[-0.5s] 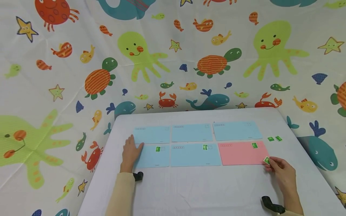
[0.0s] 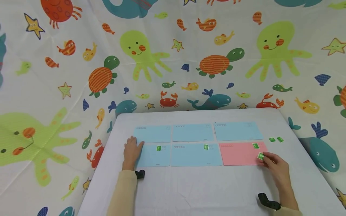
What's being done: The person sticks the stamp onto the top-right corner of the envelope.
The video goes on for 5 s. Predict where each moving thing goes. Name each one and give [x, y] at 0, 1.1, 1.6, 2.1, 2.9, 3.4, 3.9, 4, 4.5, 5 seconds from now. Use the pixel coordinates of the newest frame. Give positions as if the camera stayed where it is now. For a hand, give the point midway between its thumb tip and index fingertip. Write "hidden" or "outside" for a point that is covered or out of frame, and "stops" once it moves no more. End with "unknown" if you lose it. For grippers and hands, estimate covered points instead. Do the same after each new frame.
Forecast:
green postage stamp: [261, 157] [227, 133] [216, 130] [203, 129] [177, 128] [169, 130] [164, 130] stops
right hand: [263, 155] [227, 132] [216, 128] [202, 129] [176, 127] [167, 129] [162, 129] stops

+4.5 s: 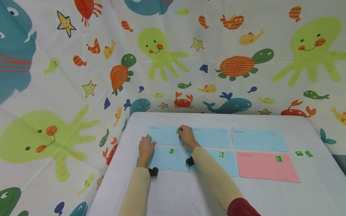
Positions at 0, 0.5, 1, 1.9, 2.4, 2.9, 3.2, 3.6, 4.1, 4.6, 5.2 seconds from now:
left hand: [149, 140] [149, 139] [149, 140] [148, 140] [149, 140] [148, 139] [149, 139] [148, 140] [148, 139] [152, 137] [169, 137]
right hand: [176, 131] [175, 130] [173, 131] [172, 133] [172, 133] [176, 135] [183, 139] [191, 145] [199, 155] [213, 165] [224, 172]

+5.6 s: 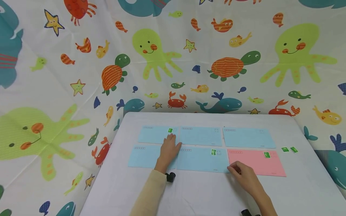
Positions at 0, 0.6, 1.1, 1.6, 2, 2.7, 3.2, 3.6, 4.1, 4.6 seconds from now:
right hand: [226, 170] [234, 174] [246, 167] [268, 159] [281, 155] [291, 150] [291, 151] [290, 150] [288, 152] [288, 152]

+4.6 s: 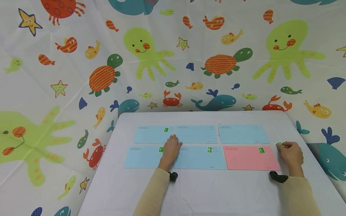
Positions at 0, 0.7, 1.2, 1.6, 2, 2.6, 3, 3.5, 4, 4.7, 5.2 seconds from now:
green postage stamp: [279, 144] [279, 145] [277, 142] [274, 140] [269, 137] [255, 129] [240, 126] [226, 124] [216, 124] [209, 127] [208, 128]
right hand: [282, 146] [283, 145] [279, 142] [276, 139] [271, 136] [256, 130] [241, 126] [226, 124] [216, 124] [209, 127] [208, 127]

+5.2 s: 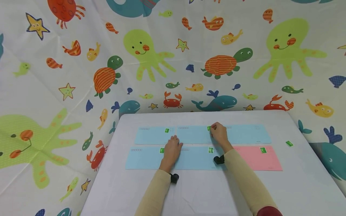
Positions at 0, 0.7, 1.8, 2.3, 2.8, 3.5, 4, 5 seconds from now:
right hand: [209, 128] [207, 129] [208, 128] [216, 125] [227, 124] [247, 124] [269, 126] [300, 137]

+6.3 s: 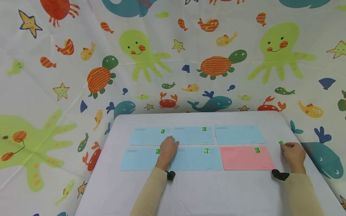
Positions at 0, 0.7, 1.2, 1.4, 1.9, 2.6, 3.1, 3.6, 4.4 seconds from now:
green postage stamp: [282, 143] [283, 143] [283, 143] [283, 143] [282, 142] [282, 143] [287, 145] [281, 143] [270, 132]
left hand: [173, 142] [182, 137] [201, 138] [207, 140] [215, 140] stops
right hand: [285, 146] [285, 146] [286, 146] [286, 146] [285, 146] [286, 146] [289, 144] [283, 140] [271, 131]

